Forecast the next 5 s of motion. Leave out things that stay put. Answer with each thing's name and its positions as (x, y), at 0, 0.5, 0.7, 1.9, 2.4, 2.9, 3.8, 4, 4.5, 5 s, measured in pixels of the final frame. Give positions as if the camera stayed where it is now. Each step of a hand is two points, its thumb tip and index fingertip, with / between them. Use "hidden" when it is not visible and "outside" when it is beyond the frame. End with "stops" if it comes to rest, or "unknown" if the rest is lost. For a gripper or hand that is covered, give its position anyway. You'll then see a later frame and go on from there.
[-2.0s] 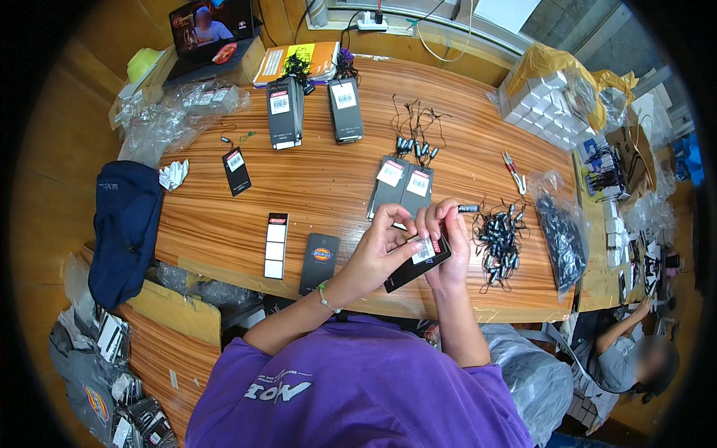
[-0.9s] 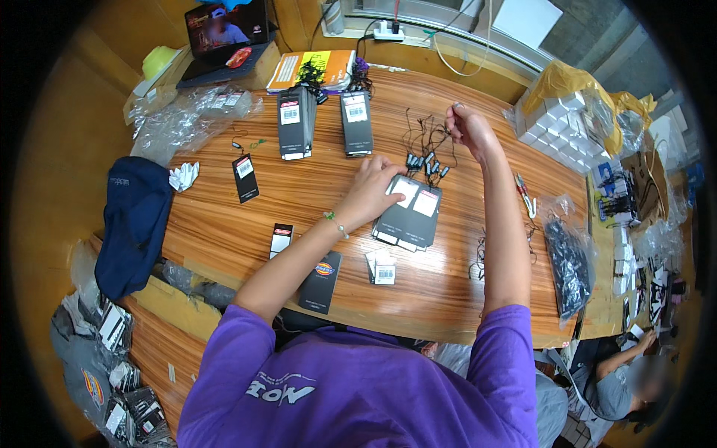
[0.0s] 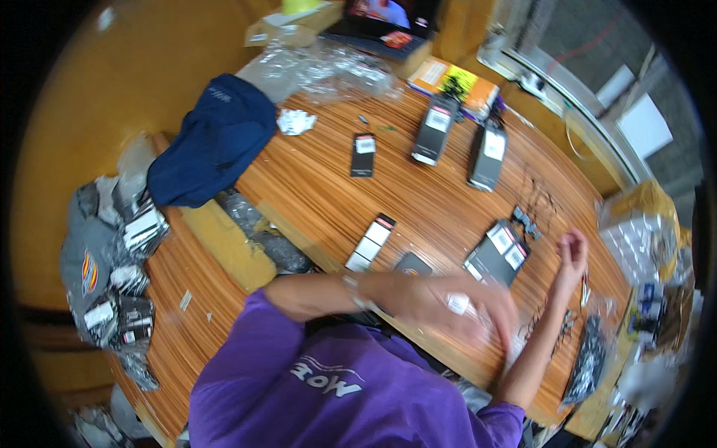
dark Dickies hang tag: (412, 265) (402, 284) (402, 282) (456, 305) (469, 318) (471, 325) (459, 343) (459, 344) (468, 314) (486, 296)
small barcode tag with red header: (457, 302) (460, 300) (461, 302) (460, 293) (472, 313) (474, 322) (460, 340) (459, 340) (475, 311) (489, 291)
black cord with plastic seal: hidden hidden hidden (550, 328) (544, 324) (520, 322) (481, 324) (488, 323) (508, 313) (496, 306)
left hand: (475, 337)/(494, 348) (402, 289)/(419, 257) (406, 278)/(419, 253) (450, 291)/(463, 273) (464, 303)/(476, 299) (470, 315)/(481, 316) (455, 334)/(468, 339) (456, 335)/(468, 339) (466, 307)/(483, 301) (479, 288)/(491, 273)
right hand: (564, 242)/(568, 233) (462, 308)/(475, 294) (463, 306)/(472, 298) (551, 329)/(556, 323) (539, 325)/(546, 322) (513, 321)/(513, 310) (517, 304)/(518, 292) (537, 307)/(543, 295) (562, 328)/(557, 320) (492, 309)/(493, 311)

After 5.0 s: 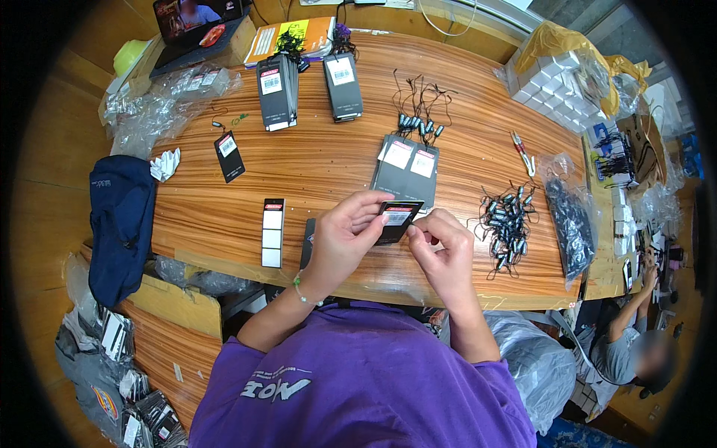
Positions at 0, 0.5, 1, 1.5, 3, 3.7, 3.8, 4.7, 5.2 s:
dark Dickies hang tag: (395, 223) (402, 219) (403, 222) (403, 219) (403, 216) (398, 219) (400, 227) (404, 255) (413, 284)
black cord with plastic seal: (416, 226) (415, 234) (414, 241) (412, 241) (413, 236) hidden hidden hidden hidden
left hand: (385, 218)/(389, 196) (392, 229)/(399, 209) (392, 228)/(399, 208) (392, 226)/(400, 207) (394, 226)/(402, 206) (395, 258)/(407, 252) (395, 259)/(407, 253) (331, 243)/(328, 203) (268, 226)/(263, 202)
right hand: (413, 232)/(416, 233) (416, 225)/(417, 226) (415, 225)/(414, 232) (413, 223)/(412, 229) (413, 220)/(410, 229) (426, 239)/(434, 224) (425, 245)/(431, 230) (472, 260)/(470, 251) (458, 271)/(464, 255)

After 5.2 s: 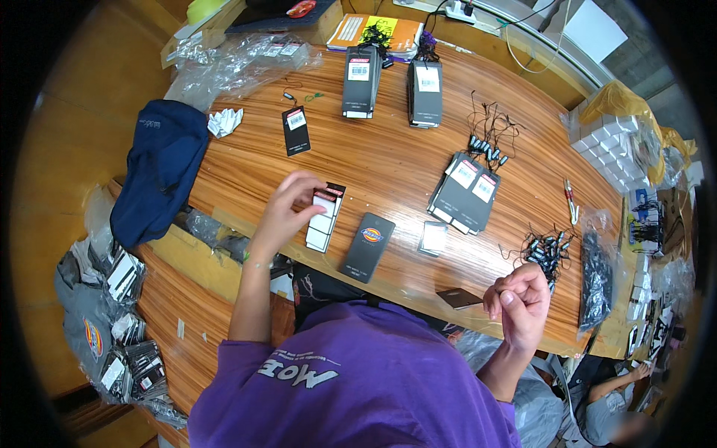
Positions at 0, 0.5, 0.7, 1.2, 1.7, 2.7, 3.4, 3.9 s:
dark Dickies hang tag: (458, 298) (464, 275) (471, 274) (473, 269) (476, 281) (483, 249) (476, 259) (466, 267)
small barcode tag with red header: hidden hidden (479, 265) (480, 261) (477, 279) (489, 245) hidden hidden
black cord with plastic seal: hidden hidden hidden hidden (490, 262) (495, 233) (479, 248) (476, 257)
narrow tag with three white panels: (324, 215) (462, 255) (468, 248) (481, 243) (461, 210) (456, 229) hidden hidden
left hand: (324, 209)/(325, 184) (460, 247)/(462, 232) (467, 254)/(472, 242) (472, 250)/(483, 243) (470, 257)/(481, 253) (470, 229)/(462, 227) (472, 248)/(458, 241) (476, 255)/(465, 251)
right hand: (501, 295)/(511, 281) (480, 253)/(493, 244) (484, 253)/(499, 241) (487, 247)/(500, 229) (535, 241)/(529, 242) (515, 244)/(521, 238) (482, 254)/(492, 246) (480, 259)/(487, 253)

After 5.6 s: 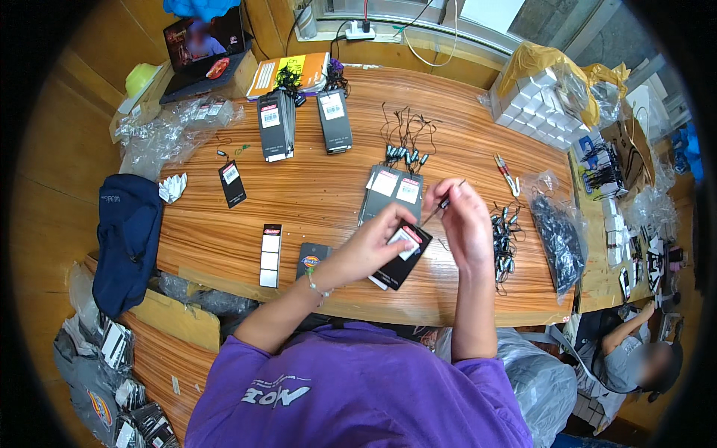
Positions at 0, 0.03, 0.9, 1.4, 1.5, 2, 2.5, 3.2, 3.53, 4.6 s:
dark Dickies hang tag: (400, 255) (399, 243) (382, 198) stops
small barcode tag with red header: (407, 241) (405, 227) (388, 178) stops
black cord with plastic seal: (444, 204) (445, 197) (407, 154) hidden hidden hidden hidden hidden hidden hidden
left hand: (411, 240)/(412, 220) (411, 230)/(411, 211) (403, 186)/(395, 155) (301, 190)/(289, 154) (292, 192)/(281, 156) (101, 447)/(104, 442) unknown
right hand: (460, 179)/(446, 186) (469, 168)/(455, 175) (436, 93)/(426, 100) (462, 110)/(463, 109) stops

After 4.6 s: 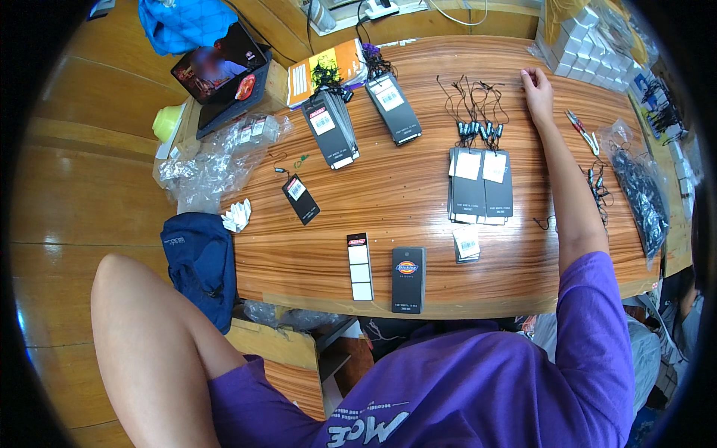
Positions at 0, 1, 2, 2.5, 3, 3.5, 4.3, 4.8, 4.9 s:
left hand: outside outside (435, 244)/(437, 236) (432, 262)/(434, 254) (441, 282)/(439, 250) (341, 257)/(335, 238) (467, 271)/(466, 247) (458, 272)/(463, 256) (457, 272)/(462, 256)
right hand: (522, 70)/(523, 72) (523, 70)/(525, 72) (445, 246)/(429, 224) (443, 269)/(432, 247) (448, 252)/(448, 245) (538, 326)/(540, 325) (534, 330)/(536, 325) (486, 273)/(488, 251) (472, 260)/(474, 236)

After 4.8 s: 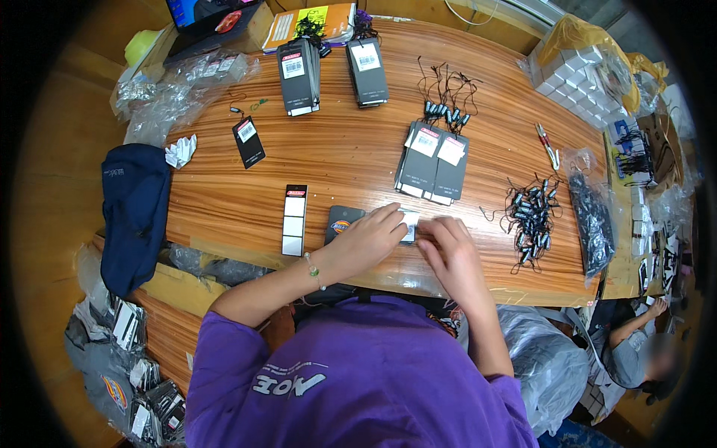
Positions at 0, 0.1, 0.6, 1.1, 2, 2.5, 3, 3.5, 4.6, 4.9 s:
dark Dickies hang tag: (341, 226) (341, 226) (341, 241) (338, 234) (403, 248) (412, 255) (446, 273) (428, 264) (423, 218) (424, 217)
small barcode tag with red header: (408, 226) (407, 221) (393, 242) (400, 236) (393, 242) (409, 251) (451, 269) (432, 259) (419, 223) (420, 222)
black cord with plastic seal: hidden hidden hidden hidden (521, 202) (537, 209) (471, 254) (451, 240) (431, 226) (432, 226)
left hand: (394, 244)/(402, 228) (393, 243)/(401, 228) (339, 245)/(342, 204) (332, 226)/(329, 202) (380, 236)/(375, 220) (394, 246)/(396, 237) (452, 259)/(456, 255) (429, 248)/(435, 243) (414, 221)/(415, 208) (418, 224)/(419, 210)
right hand: (424, 249)/(429, 227) (411, 233)/(417, 210) (399, 244)/(401, 226) (407, 232)/(412, 224) (525, 200)/(530, 198) (537, 205)/(538, 199) (488, 243)/(487, 229) (530, 228)/(533, 200) (435, 230)/(439, 229) (435, 228)/(439, 228)

